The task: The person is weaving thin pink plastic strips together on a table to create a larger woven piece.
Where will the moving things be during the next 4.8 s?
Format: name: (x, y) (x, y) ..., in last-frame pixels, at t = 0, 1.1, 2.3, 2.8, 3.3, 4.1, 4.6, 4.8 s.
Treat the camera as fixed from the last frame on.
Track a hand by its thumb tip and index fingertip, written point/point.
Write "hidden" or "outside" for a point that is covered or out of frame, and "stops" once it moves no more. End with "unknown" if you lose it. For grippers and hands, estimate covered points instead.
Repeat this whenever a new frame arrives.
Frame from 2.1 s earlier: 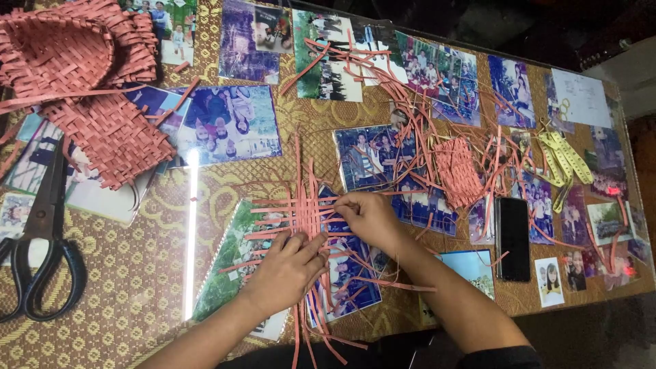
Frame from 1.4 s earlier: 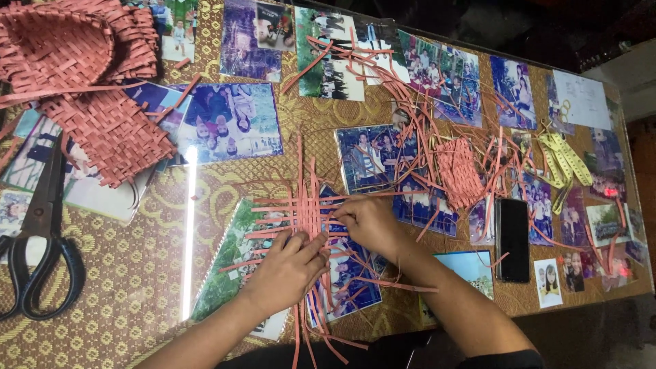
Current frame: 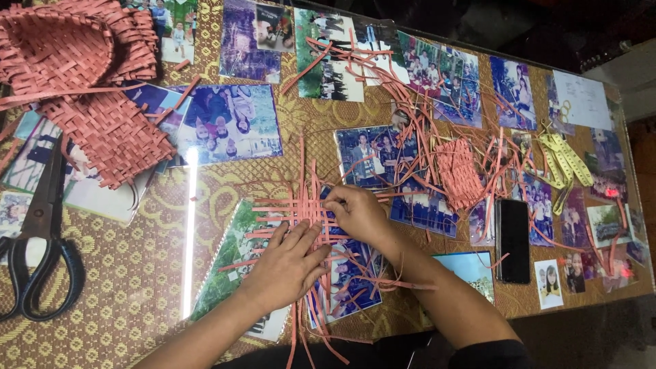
left hand: (326, 269)/(329, 248) (325, 260)/(328, 225) (323, 266)/(325, 231) (326, 265)/(327, 230) (326, 263)/(328, 224) (311, 239)/(295, 199) stops
right hand: (328, 202)/(326, 207) (323, 202)/(322, 204) (339, 196)/(339, 196) (326, 180)/(325, 188) (330, 206)/(320, 216) (326, 206)/(322, 205) (322, 209)/(320, 206) (324, 203)/(318, 204)

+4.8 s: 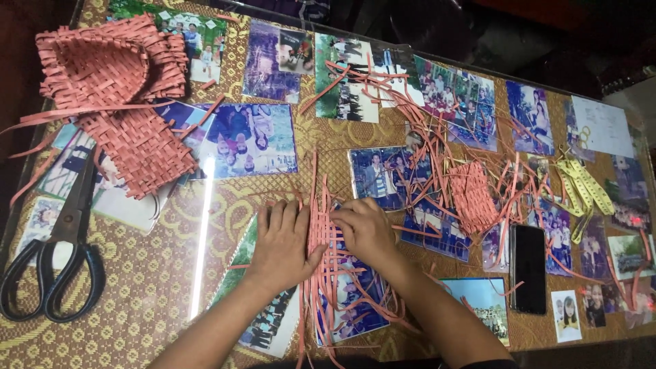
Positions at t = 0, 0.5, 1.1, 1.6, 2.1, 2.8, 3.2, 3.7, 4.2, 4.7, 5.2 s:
left hand: (327, 249)/(308, 209) (324, 249)/(304, 213) (327, 244)/(310, 218) (328, 249)/(322, 219) (328, 252)/(323, 226) (321, 259)/(322, 233) (316, 275)/(317, 237) (313, 278)/(304, 251) (310, 284)/(306, 253) stops
right hand: (337, 218)/(331, 218) (328, 226)/(333, 220) (330, 227)/(331, 222) (336, 254)/(338, 242) (337, 253)/(333, 240) (336, 262)/(334, 253) (333, 267)/(336, 259) (342, 271)/(330, 264) (338, 273)/(325, 256) (341, 271)/(339, 253) (345, 265)/(333, 252)

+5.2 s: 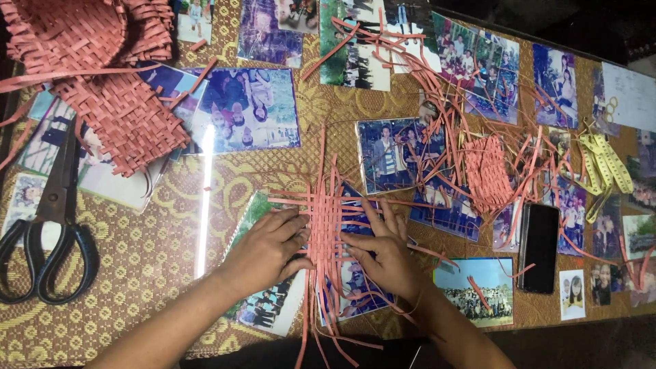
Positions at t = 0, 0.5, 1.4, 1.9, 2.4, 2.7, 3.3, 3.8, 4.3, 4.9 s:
left hand: (315, 266)/(306, 238) (317, 267)/(308, 240) (329, 243)/(331, 220) (331, 246)/(336, 221) (339, 241)/(341, 214) (340, 241)/(341, 213) (340, 240)/(344, 215) (343, 240)/(349, 223) (343, 239)/(348, 224) (345, 243)/(337, 213)
right hand: (350, 247)/(338, 233) (349, 249)/(337, 234) (352, 233)/(344, 214) (351, 232)/(344, 211) (351, 208)/(352, 197) (350, 195)/(348, 185) (343, 182)/(347, 186) (343, 176)/(348, 183) (346, 174)/(348, 180) (356, 243)/(351, 229)

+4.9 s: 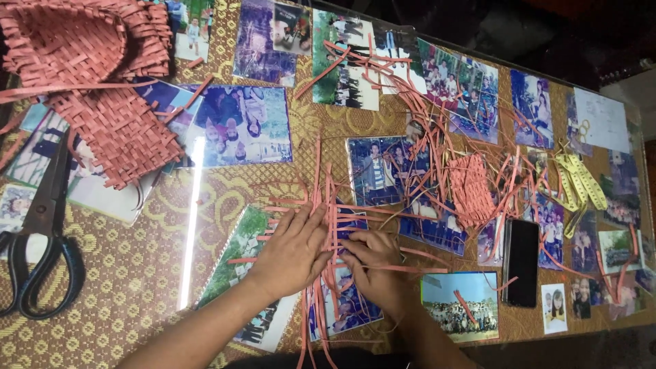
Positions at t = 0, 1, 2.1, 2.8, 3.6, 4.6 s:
partly woven pink strip lattice: (321, 236) (322, 232) (320, 236) (311, 241) (303, 236) (300, 238)
single pink plastic strip: hidden hidden hidden hidden (452, 207) outside
left hand: (334, 256)/(327, 226) (308, 259)/(304, 253) (314, 269)/(311, 252) (314, 270)/(307, 254) (308, 265)/(320, 241) (307, 266)/(315, 240)
right hand: (345, 256)/(340, 242) (357, 248)/(337, 238) (351, 254)/(335, 244) (339, 265)/(320, 261) (444, 208)/(447, 195) outside

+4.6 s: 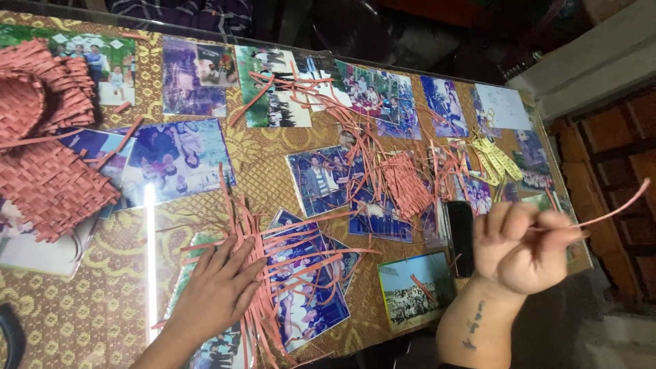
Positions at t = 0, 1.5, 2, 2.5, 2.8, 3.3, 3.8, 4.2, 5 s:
single pink plastic strip: (582, 224) (349, 285) (474, 213) (518, 220) (526, 220) (489, 245) outside (320, 330) (321, 331)
left hand: (260, 286)/(265, 259) (244, 309)/(214, 318) (249, 286)/(243, 264) (276, 297)/(274, 290) (280, 295)/(269, 289) (288, 310)/(277, 274) (288, 315)/(280, 277) (286, 314)/(279, 279) (289, 315)/(272, 277)
right hand: (576, 231)/(547, 218) (457, 267)/(439, 266) (524, 303)/(510, 275) (518, 241)/(511, 221) (521, 243)/(517, 228) (460, 249)/(458, 235) outside/(364, 362) (311, 319)/(304, 310) (301, 303)/(296, 299)

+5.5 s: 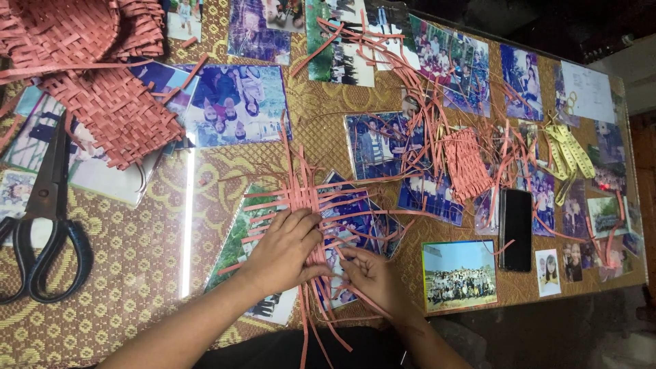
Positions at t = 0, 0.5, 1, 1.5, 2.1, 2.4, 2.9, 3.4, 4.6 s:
single pink plastic strip: (363, 297) (364, 297) (362, 296) (373, 260) (380, 260) (381, 261) (372, 251) (370, 250) (364, 247)
left hand: (333, 275)/(321, 233) (333, 275)/(323, 232) (332, 276)/(324, 228) (321, 231)/(324, 224) (326, 231)/(326, 222) (327, 239)/(319, 237) (323, 245)/(325, 228) (326, 246)/(322, 233) (319, 250)/(327, 229)
right hand: (342, 269)/(337, 249) (346, 259)/(340, 248) (343, 256)/(335, 244) (336, 244)/(345, 239) (330, 252)/(335, 244) (333, 250)/(332, 235) (339, 253)/(334, 240) (340, 253)/(330, 236) (336, 251)/(331, 249)

